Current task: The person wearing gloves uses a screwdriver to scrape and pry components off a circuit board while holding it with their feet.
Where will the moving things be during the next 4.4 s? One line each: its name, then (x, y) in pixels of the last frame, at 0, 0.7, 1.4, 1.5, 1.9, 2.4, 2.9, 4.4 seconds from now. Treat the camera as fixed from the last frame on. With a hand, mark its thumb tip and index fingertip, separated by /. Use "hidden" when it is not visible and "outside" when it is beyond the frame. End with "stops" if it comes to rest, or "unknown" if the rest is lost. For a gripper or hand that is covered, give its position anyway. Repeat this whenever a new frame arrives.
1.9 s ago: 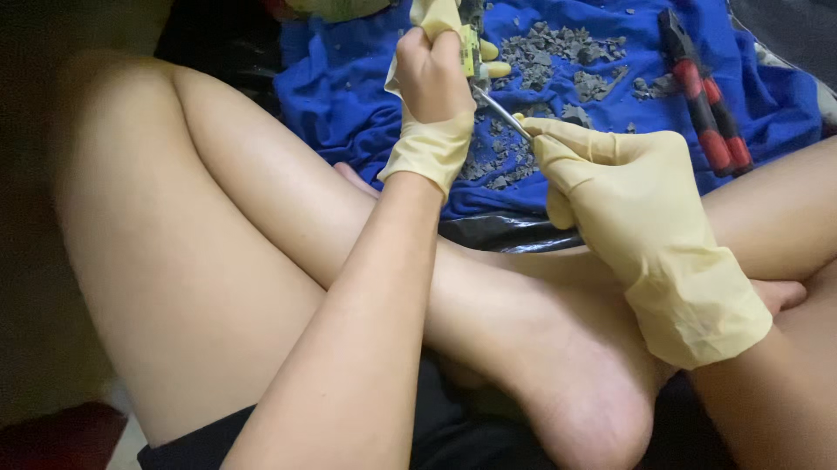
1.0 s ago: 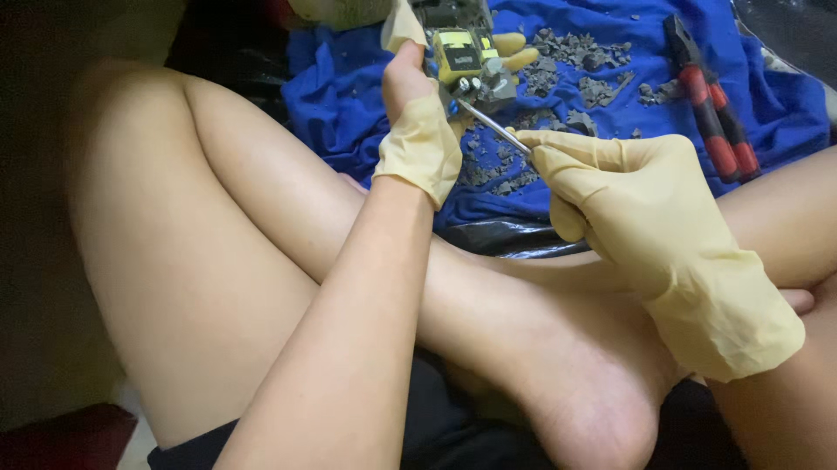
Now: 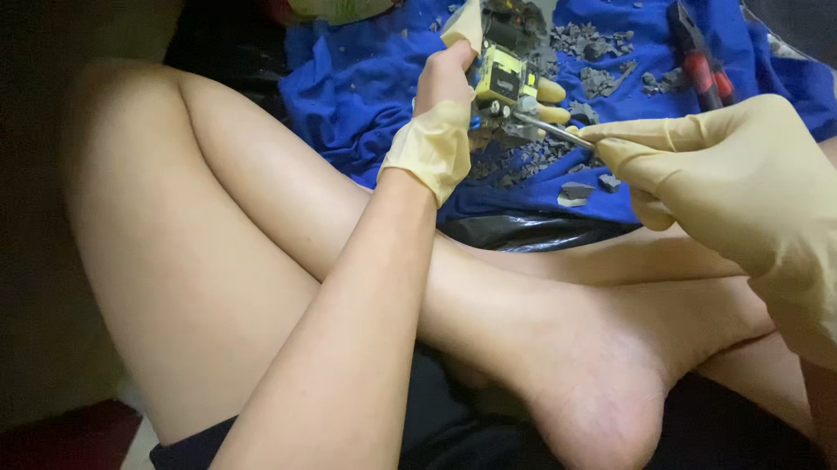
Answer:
circuit board with gray coating: (507, 57) (479, 52) (470, 43) (466, 40) (467, 42) (467, 33) (482, 37) (464, 36)
flathead screwdriver: (586, 145) (532, 129) (521, 118) (517, 115) (519, 93) (543, 128) (557, 127) (571, 124)
left hand: (471, 59)/(469, 81) (442, 53)/(450, 67) (441, 55)/(483, 51) (438, 52)/(489, 44) (439, 47)/(494, 33) (440, 46)/(482, 43) (439, 38)/(474, 40) (418, 30)/(444, 36)
right hand: (602, 148)/(583, 154) (550, 160)/(552, 141) (550, 145)/(532, 114) (545, 143)/(527, 109) (542, 133)/(530, 87) (552, 148)/(549, 120) (565, 141)/(562, 116) (570, 129)/(583, 96)

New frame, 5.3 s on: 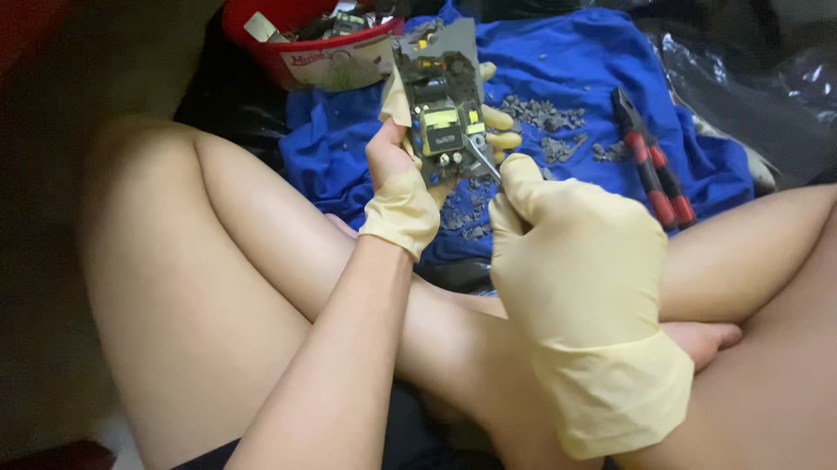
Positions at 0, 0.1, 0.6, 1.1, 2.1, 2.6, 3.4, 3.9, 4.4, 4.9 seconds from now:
circuit board with gray coating: (442, 102) (442, 99) (430, 108) (425, 108) (427, 108) (454, 106) (450, 109) (440, 104) (461, 110) (474, 132)
flathead screwdriver: (498, 178) (496, 172) (471, 161) (462, 165) (479, 178) (504, 177) (498, 171) (522, 174) (504, 176) (504, 190)
left hand: (416, 115)/(486, 80) (418, 111)/(488, 80) (410, 109)/(479, 91) (394, 106)/(442, 101) (404, 119)/(474, 120) (425, 109)/(427, 123) (422, 118)/(494, 106) (414, 105)/(485, 82) (423, 122)/(429, 130) (447, 133)/(445, 142)
right hand: (505, 192)/(503, 180) (499, 187)/(498, 173) (488, 174)/(489, 161) (477, 192)/(483, 176) (482, 198)/(484, 160) (509, 190)/(503, 189) (491, 184)/(491, 162) (530, 184)/(528, 172) (506, 189)/(503, 176) (512, 198)/(506, 189)

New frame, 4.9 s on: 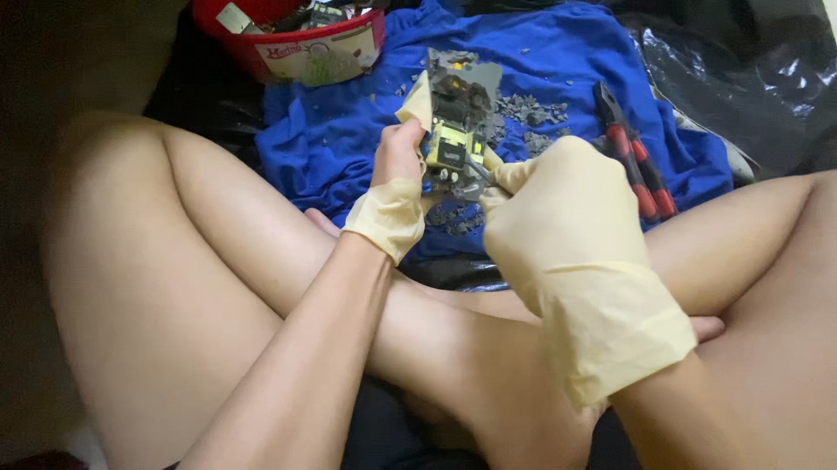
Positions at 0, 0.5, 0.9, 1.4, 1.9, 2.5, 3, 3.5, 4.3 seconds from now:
circuit board with gray coating: (459, 123) (430, 101) (411, 93) (412, 94) (410, 93) (421, 96) (446, 103) (426, 97) (492, 82)
flathead screwdriver: (489, 180) (471, 167) (455, 158) (462, 159) (463, 153) (474, 160) (488, 147) (575, 127) (568, 133)
left hand: (432, 123)/(430, 133) (405, 108)/(473, 93) (396, 104)/(460, 80) (393, 99)/(458, 74) (381, 95)/(438, 73) (399, 100)/(469, 78) (404, 104)/(487, 114) (399, 91)/(478, 73) (482, 129)/(466, 143)
right hand: (497, 187)/(490, 179) (461, 183)/(459, 174) (454, 175)/(458, 176) (463, 162)/(474, 183) (471, 151)/(456, 169) (470, 171)/(479, 154) (492, 164)/(502, 129) (573, 137)/(576, 116) (565, 143)/(566, 122)

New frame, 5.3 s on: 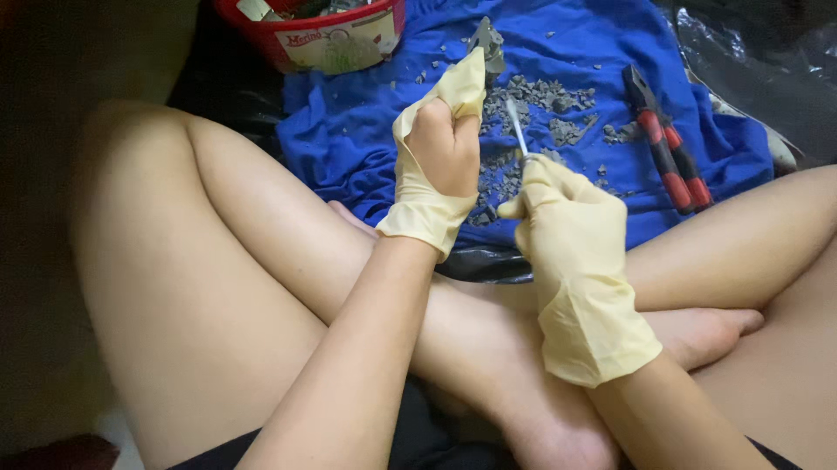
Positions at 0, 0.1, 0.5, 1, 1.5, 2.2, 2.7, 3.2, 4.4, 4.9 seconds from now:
circuit board with gray coating: (489, 65) (490, 66) (518, 78) (524, 88) (523, 90) (498, 99) (445, 80) (455, 85) (443, 86) (449, 86)
flathead screwdriver: (526, 155) (515, 160) (559, 173) (540, 167) (545, 174) (544, 141) (557, 175) (521, 167) (480, 146) (489, 151)
left hand: (464, 118)/(457, 139) (465, 118)/(459, 139) (487, 124)/(482, 148) (496, 127)/(482, 157) (489, 134)/(488, 150) (471, 133)/(465, 141) (411, 70)/(492, 63) (418, 94)/(489, 95) (413, 91)/(487, 74) (419, 95)/(430, 102)
right hand: (546, 168)/(541, 176) (545, 168)/(540, 177) (569, 176)/(566, 187) (554, 161)/(545, 178) (545, 175)/(544, 182) (545, 153)/(539, 161) (575, 200)/(558, 172) (562, 188)/(560, 158) (479, 175)/(493, 140) (494, 177)/(502, 146)

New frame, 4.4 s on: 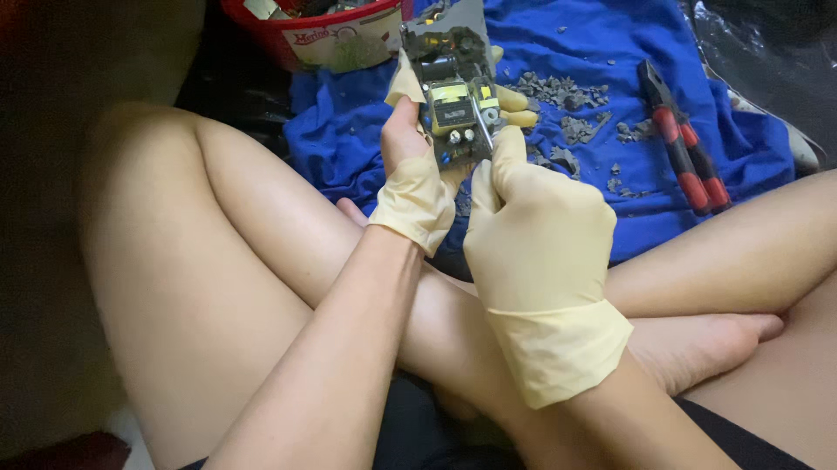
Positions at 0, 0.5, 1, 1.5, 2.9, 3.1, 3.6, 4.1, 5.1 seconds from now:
circuit board with gray coating: (452, 85) (457, 84) (454, 84) (468, 84) (529, 80) (554, 95) (542, 90) stops
flathead screwdriver: (490, 146) (499, 152) (506, 154) (523, 166) (540, 183) (560, 185) (551, 168) (536, 177) (581, 161)
left hand: (421, 91)/(497, 72) (428, 94)/(439, 101) (421, 92)/(497, 68) (430, 96)/(428, 116) (508, 136)/(497, 130) (531, 142)/(513, 140) (520, 148)/(505, 151) (522, 129)/(506, 148) (522, 135)/(539, 114)
right hand: (488, 176)/(503, 140) (504, 179)/(513, 146) (513, 163)/(504, 150) (538, 162)/(563, 195) (557, 151)/(560, 142) (560, 152)/(561, 142) (575, 136)/(575, 134) (580, 138)/(578, 140) (593, 117)/(589, 130)

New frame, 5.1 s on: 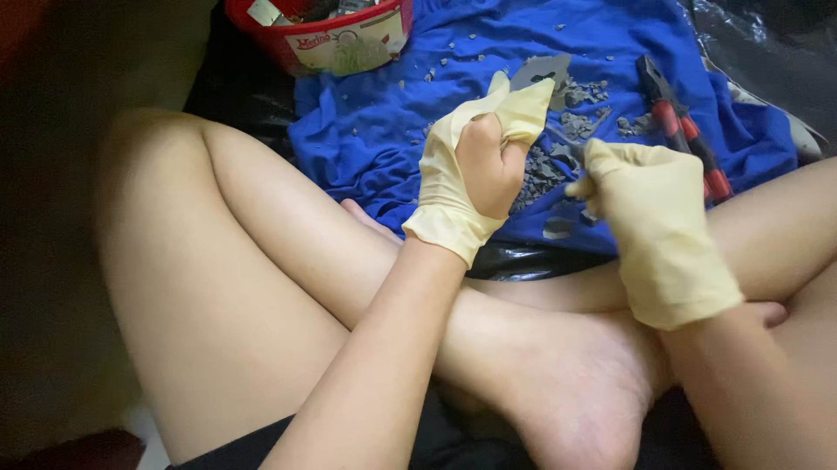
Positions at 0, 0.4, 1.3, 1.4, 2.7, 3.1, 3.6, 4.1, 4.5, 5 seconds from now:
circuit board with gray coating: (539, 78) (464, 86) (420, 71) (427, 75) (441, 79) (443, 86) (431, 85) (438, 88) (433, 89) (444, 107)
flathead screwdriver: (579, 154) (583, 116) (504, 168) (511, 170) (520, 161) (514, 166) (504, 164) (499, 176) (502, 170) (556, 141)
left hand: (520, 130)/(537, 109) (430, 88)/(449, 76) (385, 80)/(471, 56) (378, 81)/(408, 68) (391, 101)/(407, 86) (398, 104)/(437, 86) (415, 118)/(472, 115) (414, 100)/(482, 96) (411, 118)/(438, 126) (419, 112)/(429, 139)
right hand: (591, 111)/(587, 123) (567, 139)/(530, 134) (523, 176)/(459, 194) (524, 184)/(468, 199) (518, 176)/(490, 202) (509, 185)/(487, 206) (506, 189)/(525, 236) (497, 205)/(509, 236) (488, 192)/(492, 227) (541, 160)/(542, 159)

